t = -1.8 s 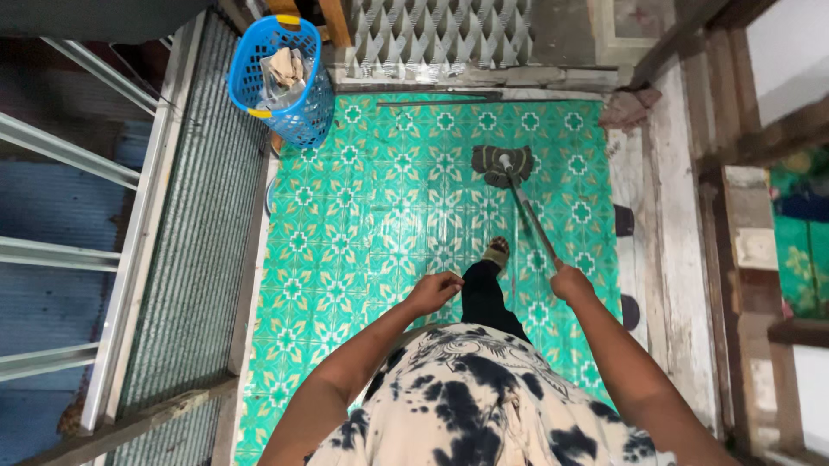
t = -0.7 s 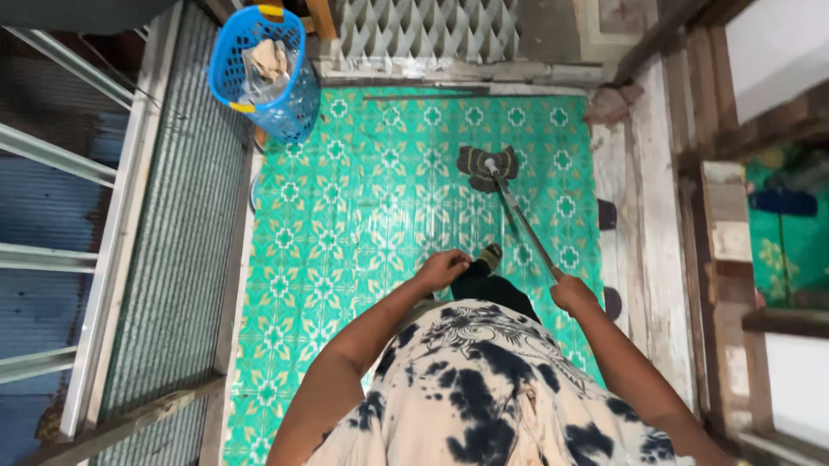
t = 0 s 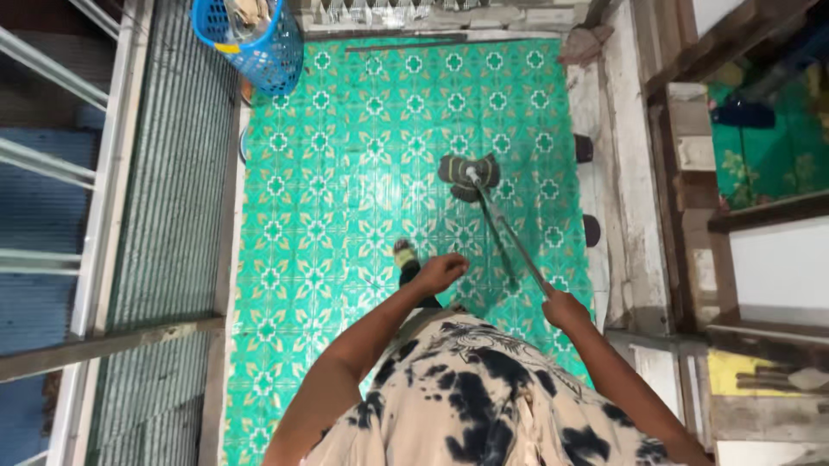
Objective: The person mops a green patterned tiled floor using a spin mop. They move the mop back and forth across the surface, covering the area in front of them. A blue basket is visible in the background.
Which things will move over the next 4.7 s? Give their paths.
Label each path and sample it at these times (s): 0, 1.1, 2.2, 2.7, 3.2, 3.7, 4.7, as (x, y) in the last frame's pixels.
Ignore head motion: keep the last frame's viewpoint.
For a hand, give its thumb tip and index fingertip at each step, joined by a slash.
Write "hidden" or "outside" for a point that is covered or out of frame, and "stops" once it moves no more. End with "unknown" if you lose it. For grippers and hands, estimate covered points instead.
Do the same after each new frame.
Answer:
spin mop with dark head and metal handle: (499, 217) (491, 401) (536, 453) (537, 300) (545, 167) (549, 69) (505, 230)
left hand: (464, 270)/(466, 264) (427, 461)/(429, 449) outside (480, 379)/(485, 372) (485, 254)/(482, 252) (491, 185)/(486, 183) (479, 275)/(482, 269)
right hand: (548, 303)/(545, 279) outside outside (577, 396)/(570, 365) (583, 240)/(582, 237) (582, 120)/(575, 108) (548, 327)/(548, 301)

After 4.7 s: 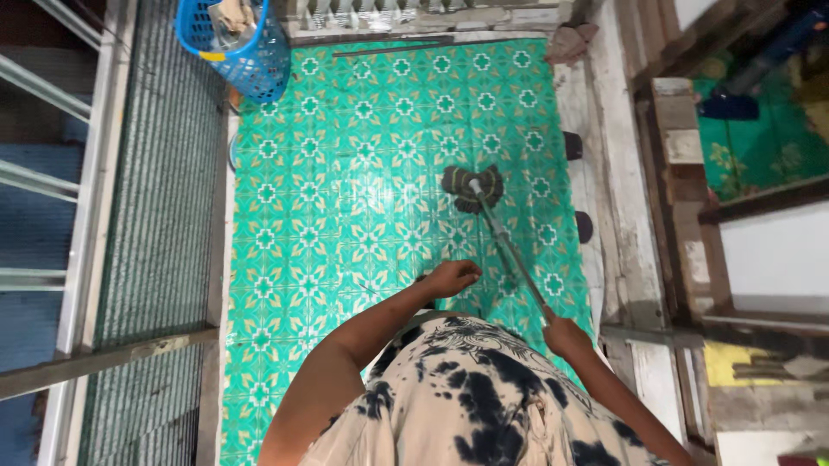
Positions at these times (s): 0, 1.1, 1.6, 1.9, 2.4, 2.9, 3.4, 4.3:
spin mop with dark head and metal handle: (500, 233) (496, 342) (468, 190) (452, 135) (449, 52) (451, 44) (441, 150) (431, 355)
left hand: (476, 278)/(478, 272) (511, 399)/(514, 390) (447, 263)/(450, 256) (421, 220)/(422, 216) (424, 132)/(423, 131) (415, 116)/(415, 115) (407, 208)/(408, 204) (461, 405)/(468, 396)
right hand: (547, 329)/(545, 303) (548, 449)/(543, 422) (507, 247)/(504, 240) (492, 194)/(487, 183) (485, 103)/(481, 92) (495, 93)/(485, 84) (490, 224)/(481, 200) outside/(489, 455)

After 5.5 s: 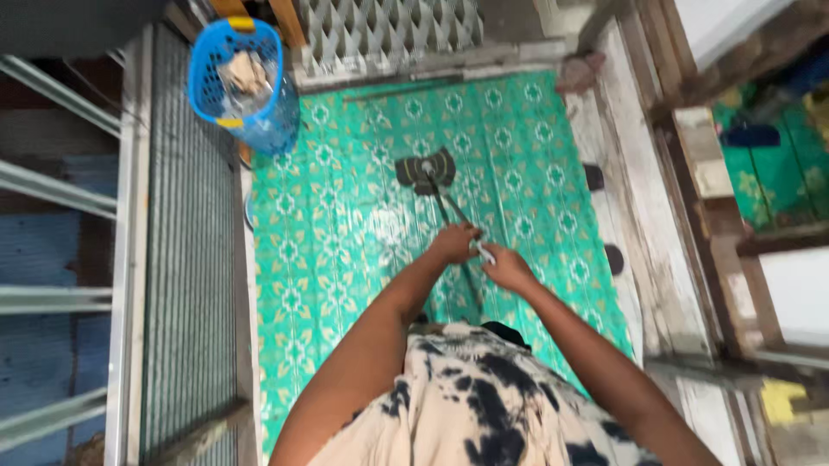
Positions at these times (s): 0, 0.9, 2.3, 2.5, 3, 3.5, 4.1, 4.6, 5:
spin mop with dark head and metal handle: (452, 205) (426, 103) (451, 355) (459, 382) (442, 339) (421, 239) (437, 297) (443, 336) (422, 240)
left hand: (480, 254)/(481, 233) (452, 150)/(446, 135) (486, 416)/(484, 395) (501, 449)/(496, 424) (468, 395)/(473, 375) (439, 293)/(448, 276) (475, 358)/(470, 338) (484, 429)/(482, 398) (455, 311)/(454, 291)
right hand: (482, 263)/(481, 242) (451, 146)/(445, 139) outside outside (464, 460)/(459, 447) (445, 296)/(426, 315) (477, 367)/(476, 351) (488, 444)/(487, 416) (450, 321)/(456, 303)

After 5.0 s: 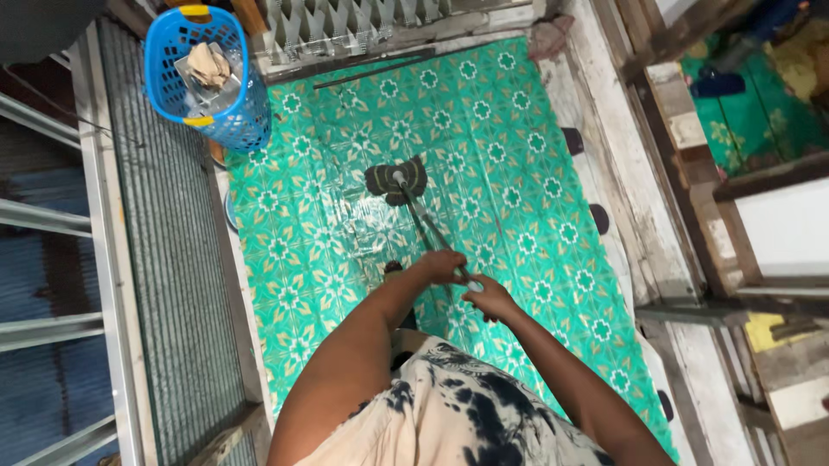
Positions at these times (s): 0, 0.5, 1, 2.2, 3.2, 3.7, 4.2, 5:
spin mop with dark head and metal handle: (426, 217) (431, 230) (450, 298) (423, 251) (391, 181) (434, 275) (435, 258) (431, 218)
left hand: (467, 285)/(463, 265) (480, 290)/(474, 270) (508, 369)/(501, 345) (469, 302)/(459, 278) (433, 219)/(429, 205) (484, 334)/(477, 313) (479, 304)/(475, 289) (486, 273)/(476, 248)
right hand: (466, 295)/(468, 277) (486, 308)/(490, 289) (526, 393)/(526, 375) (498, 340)/(489, 317) (447, 245)/(449, 230) (493, 345)/(508, 323) (479, 338)/(482, 302) (500, 293)/(480, 277)

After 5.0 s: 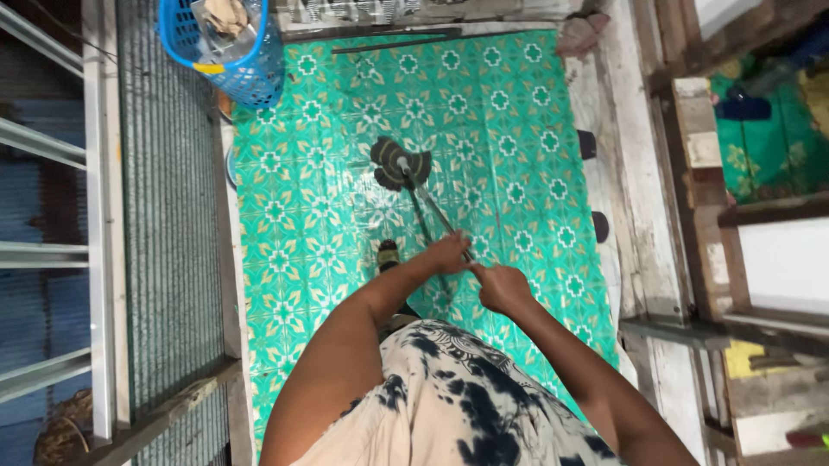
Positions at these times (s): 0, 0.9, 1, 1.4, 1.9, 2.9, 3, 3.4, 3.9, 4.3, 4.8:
spin mop with dark head and metal handle: (430, 203) (467, 193) (463, 173) (459, 143) (485, 197) (505, 365) (506, 382) outside outside (497, 402) (459, 299)
left hand: (478, 266)/(472, 239) (487, 271)/(490, 235) (476, 249)/(474, 217) (439, 231)/(432, 212) (486, 295)/(479, 278) outside/(471, 452) outside/(473, 461) outside outside outside (426, 427)/(426, 411)
right hand: (488, 288)/(470, 269) (519, 276)/(506, 257) (517, 246)/(501, 228) (503, 203)/(497, 182) (547, 269)/(532, 246) (562, 465)/(546, 432) outside/(548, 450) outside outside outside (516, 384)/(508, 355)

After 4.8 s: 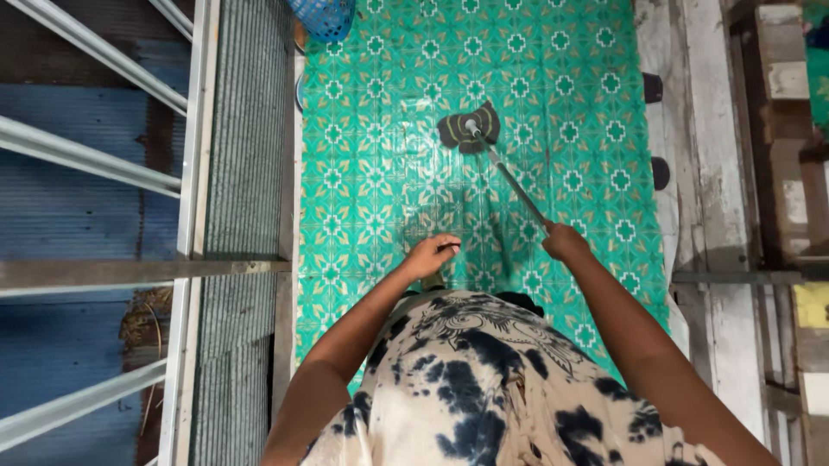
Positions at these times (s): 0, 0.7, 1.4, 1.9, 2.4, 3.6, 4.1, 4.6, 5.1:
spin mop with dark head and metal handle: (500, 166) (496, 55) (479, 117) (482, 211) (486, 307) (496, 312) (481, 316) (479, 313) (500, 319)
left hand: (457, 250)/(458, 242) (459, 138)/(458, 136) (448, 190)/(450, 185) (489, 262)/(490, 256) (524, 426)/(538, 413) (475, 339)/(490, 332) (477, 316)/(492, 314) (482, 310)/(482, 307) (484, 288)/(486, 283)
right hand: (548, 240)/(543, 217) (543, 110)/(536, 100) (519, 194)/(521, 175) (522, 313)/(527, 287) outside/(542, 447) (489, 372)/(501, 375) (481, 349)/(495, 348) (482, 352)/(487, 351) (527, 425)/(533, 416)

